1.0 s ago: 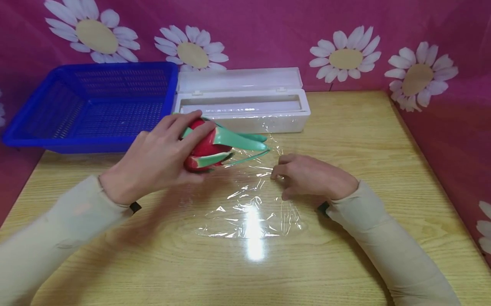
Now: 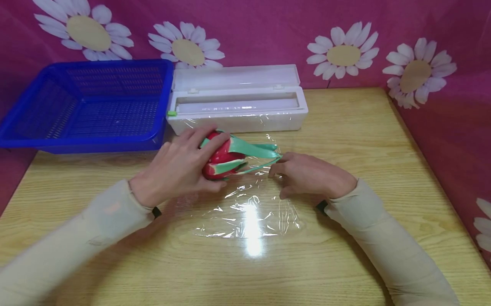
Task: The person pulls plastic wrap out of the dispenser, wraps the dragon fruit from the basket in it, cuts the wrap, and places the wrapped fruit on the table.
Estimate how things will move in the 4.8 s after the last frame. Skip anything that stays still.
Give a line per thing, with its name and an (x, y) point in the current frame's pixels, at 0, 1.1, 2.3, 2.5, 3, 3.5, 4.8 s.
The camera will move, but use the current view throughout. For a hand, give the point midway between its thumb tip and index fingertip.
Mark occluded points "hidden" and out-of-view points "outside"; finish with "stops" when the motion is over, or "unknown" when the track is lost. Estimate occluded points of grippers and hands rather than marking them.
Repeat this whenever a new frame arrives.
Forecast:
red and green dragon fruit: (226, 156) (235, 161) (236, 165) (236, 166) (240, 169) (236, 168) (231, 166)
left hand: (231, 160) (239, 164) (242, 169) (241, 171) (243, 174) (242, 172) (228, 165)
right hand: (278, 187) (278, 189) (285, 192) (291, 191) (295, 186) (294, 184) (288, 178)

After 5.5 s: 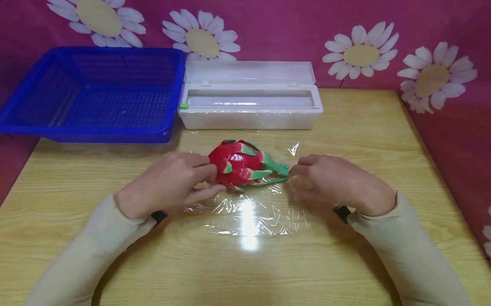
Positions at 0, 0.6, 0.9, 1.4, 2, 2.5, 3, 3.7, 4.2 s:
left hand: (220, 186) (227, 219) (225, 229) (222, 231) (221, 230) (222, 228) (217, 223) (217, 220) (215, 213)
right hand: (293, 189) (286, 214) (286, 220) (286, 227) (291, 233) (292, 227) (290, 222) (298, 219) (295, 220)

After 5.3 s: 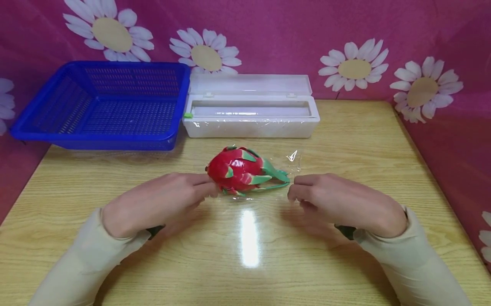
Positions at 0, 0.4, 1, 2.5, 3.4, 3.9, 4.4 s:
left hand: (214, 195) (211, 186) (206, 177) (217, 161) (220, 162) stops
right hand: (301, 203) (300, 197) (298, 187) (291, 162) (276, 155) (266, 160) (266, 156)

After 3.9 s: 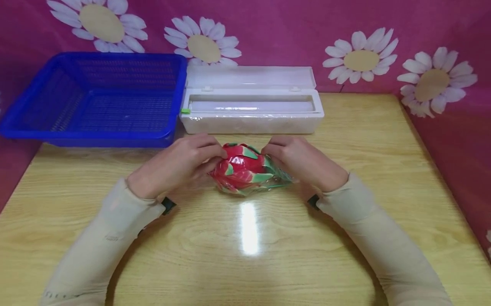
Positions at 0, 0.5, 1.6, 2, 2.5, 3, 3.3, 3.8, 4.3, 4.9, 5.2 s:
red and green dragon fruit: (245, 168) (245, 168) (245, 168) (245, 164) (244, 162) (245, 158) stops
clear plastic wrap sheet: (248, 164) (248, 165) (248, 164) (248, 159) (247, 157) (248, 153) (248, 151) stops
left hand: (227, 162) (224, 163) (226, 165) (230, 158) (235, 161) (230, 155) (227, 153) (224, 155) (222, 150) stops
right hand: (267, 158) (268, 154) (257, 173) (258, 172) (262, 167) (260, 166) (258, 161) stops

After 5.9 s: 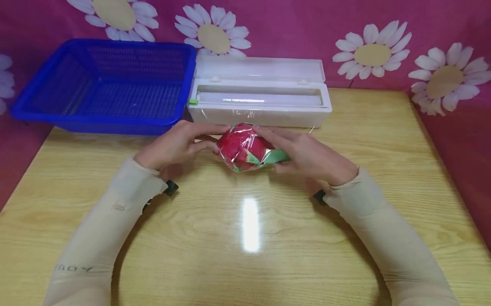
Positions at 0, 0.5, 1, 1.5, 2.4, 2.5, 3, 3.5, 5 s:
red and green dragon fruit: (248, 148) (249, 148) (249, 151) (250, 154) (251, 161) (251, 163) (251, 167) (252, 170) (252, 174)
clear plastic wrap sheet: (252, 142) (253, 142) (253, 142) (253, 144) (253, 149) (253, 149) (253, 151) (253, 153) (253, 155)
left hand: (229, 141) (233, 140) (235, 142) (234, 145) (234, 150) (234, 150) (235, 154) (235, 157) (235, 159)
right hand: (266, 151) (269, 149) (269, 150) (270, 152) (271, 156) (271, 157) (271, 160) stops

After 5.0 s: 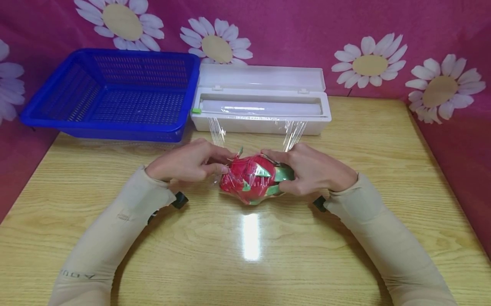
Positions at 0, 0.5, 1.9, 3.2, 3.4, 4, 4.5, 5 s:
left hand: (237, 164) (235, 167) (234, 172) (234, 170) (232, 166) (236, 165) (239, 169) (247, 177)

